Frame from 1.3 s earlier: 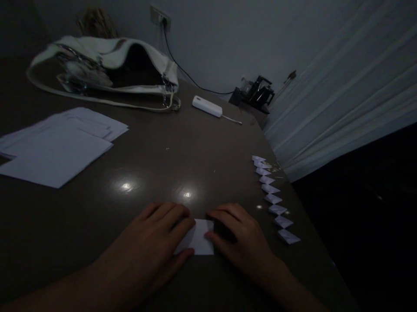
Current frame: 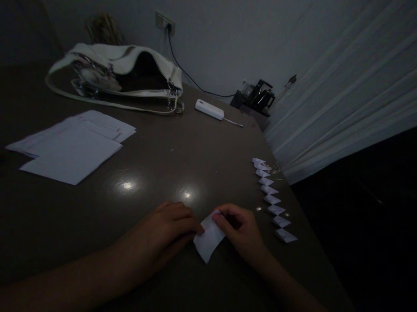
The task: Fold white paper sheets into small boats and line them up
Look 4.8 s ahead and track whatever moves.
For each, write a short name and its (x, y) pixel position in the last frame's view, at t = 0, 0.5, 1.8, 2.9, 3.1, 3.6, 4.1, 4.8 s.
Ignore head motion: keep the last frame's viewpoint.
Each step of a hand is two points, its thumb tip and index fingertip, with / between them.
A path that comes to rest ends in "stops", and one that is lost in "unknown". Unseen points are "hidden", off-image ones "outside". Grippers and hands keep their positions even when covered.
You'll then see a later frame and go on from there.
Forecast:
small folded white paper: (210, 236) (205, 240) (203, 231) (201, 211) (201, 213) (206, 206) (205, 219) (206, 215)
left hand: (191, 233)/(205, 237) (193, 243)/(202, 246) (199, 269)/(211, 217) (202, 234)/(205, 200) (202, 236)/(206, 201) (194, 220)/(202, 207) (200, 228)/(204, 222) (204, 242)/(201, 221)
right hand: (213, 216)/(211, 218) (205, 227)/(204, 228) (220, 203)/(222, 200) (208, 197)/(208, 191) (207, 196)/(206, 196) (216, 202)/(217, 201) (210, 211)/(201, 207) (215, 206)/(206, 201)

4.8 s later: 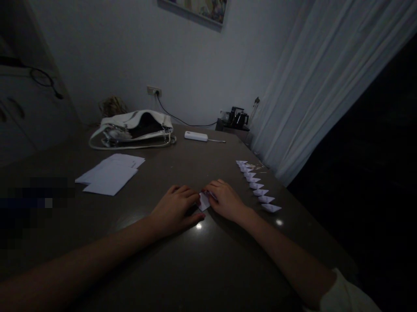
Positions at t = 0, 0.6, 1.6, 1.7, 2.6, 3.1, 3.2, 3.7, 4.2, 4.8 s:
small folded white paper: (204, 202) (199, 200) (196, 203) (196, 203) (199, 198) stops
left hand: (204, 217)/(201, 206) (201, 209)/(197, 198) (204, 217)/(202, 201) (204, 218)/(202, 201) (200, 205)/(200, 202) (196, 198)/(200, 196) stops
right hand: (210, 196)/(203, 194) (207, 198)/(205, 201) (200, 213)/(199, 211) (200, 216)/(200, 211) (207, 198)/(204, 198) (203, 198)/(202, 196) (203, 198)/(203, 199) (201, 198)/(202, 198) (199, 203)/(198, 192) (199, 199)/(199, 196)

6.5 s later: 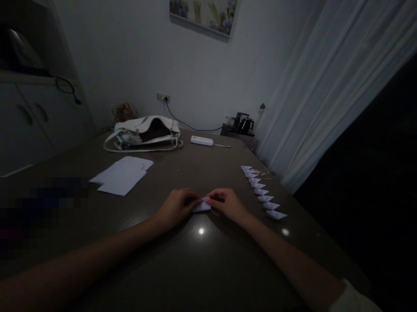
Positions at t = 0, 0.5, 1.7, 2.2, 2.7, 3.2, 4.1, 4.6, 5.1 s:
small folded white paper: (203, 205) (202, 209) (196, 208) (196, 211) (197, 210) (199, 208) (198, 210) stops
left hand: (201, 202)/(203, 204) (200, 203)/(201, 207) (199, 203)/(201, 201) (198, 203)/(201, 203) (196, 203)/(201, 206) (196, 203)/(201, 205) (197, 204)/(201, 208) stops
right hand: (205, 201)/(205, 201) (204, 204)/(204, 204) (202, 211)/(197, 211) (203, 211)/(198, 212) (204, 211)/(198, 212) (208, 206)/(203, 207) (206, 208)/(208, 211) (199, 215)/(200, 216) (203, 213)/(204, 215)

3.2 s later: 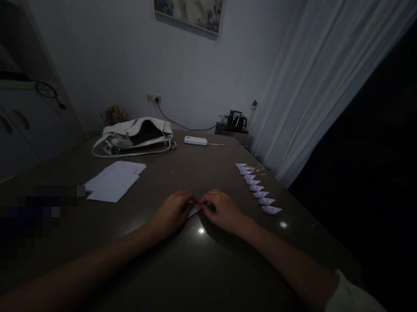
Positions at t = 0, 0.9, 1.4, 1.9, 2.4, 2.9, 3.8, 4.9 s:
right hand: (204, 206)/(199, 208) (202, 209)/(204, 211) (196, 217)/(196, 218) (199, 214)/(200, 217) (206, 207)/(206, 211) (205, 210)/(206, 213) (201, 213)/(200, 215) (196, 218)/(197, 221)

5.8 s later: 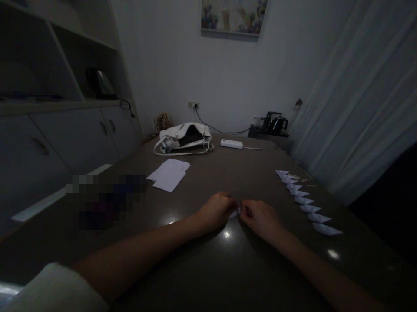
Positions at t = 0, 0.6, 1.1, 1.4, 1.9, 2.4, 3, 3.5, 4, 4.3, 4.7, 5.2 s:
small folded white paper: (235, 212) (235, 213) (236, 213) (236, 212) (235, 212) (235, 213) (240, 217) (239, 217) (242, 218) (243, 217) stops
left hand: (235, 207)/(236, 211) (229, 208)/(232, 213) (234, 208)/(234, 212) (234, 208)/(235, 212) (232, 208)/(235, 212) (232, 206)/(235, 211) (238, 213)/(242, 212) (238, 211)/(239, 213) (244, 223)/(239, 216) stops
right hand: (244, 212)/(245, 216) (236, 218)/(239, 222) (244, 212)/(246, 217) (249, 207)/(252, 212) (239, 215)/(241, 219) (237, 211)/(243, 216) (247, 208)/(253, 213) (245, 214)/(249, 217) (245, 211)/(250, 215) (245, 213)/(251, 216) (246, 218)/(251, 220) (245, 210)/(250, 214)

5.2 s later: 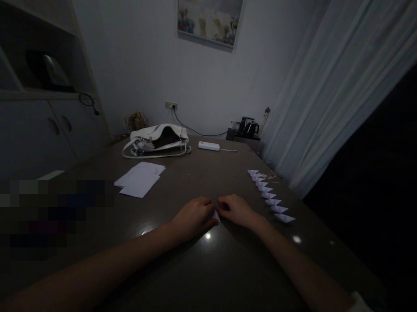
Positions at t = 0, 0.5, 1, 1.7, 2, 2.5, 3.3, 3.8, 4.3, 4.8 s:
small folded white paper: (216, 215) (216, 215) (216, 217) (217, 216) (217, 215) (217, 216) (217, 211) (210, 203) (215, 201) (214, 205)
left hand: (217, 221)/(213, 217) (217, 222)/(212, 217) (217, 221)/(213, 217) (217, 221)/(212, 217) (217, 221)/(212, 217) (217, 222)/(212, 217) (216, 216)/(212, 218) (208, 199)/(210, 198) (216, 204)/(215, 203) (213, 201)/(214, 197)
right hand: (219, 210)/(224, 214) (221, 219)/(226, 220) (219, 210)/(223, 213) (222, 212)/(225, 215) (223, 212)/(225, 215) (220, 210)/(224, 214) (220, 205)/(218, 206) (214, 208)/(212, 207) (215, 203)/(216, 206) (218, 201)/(217, 203)

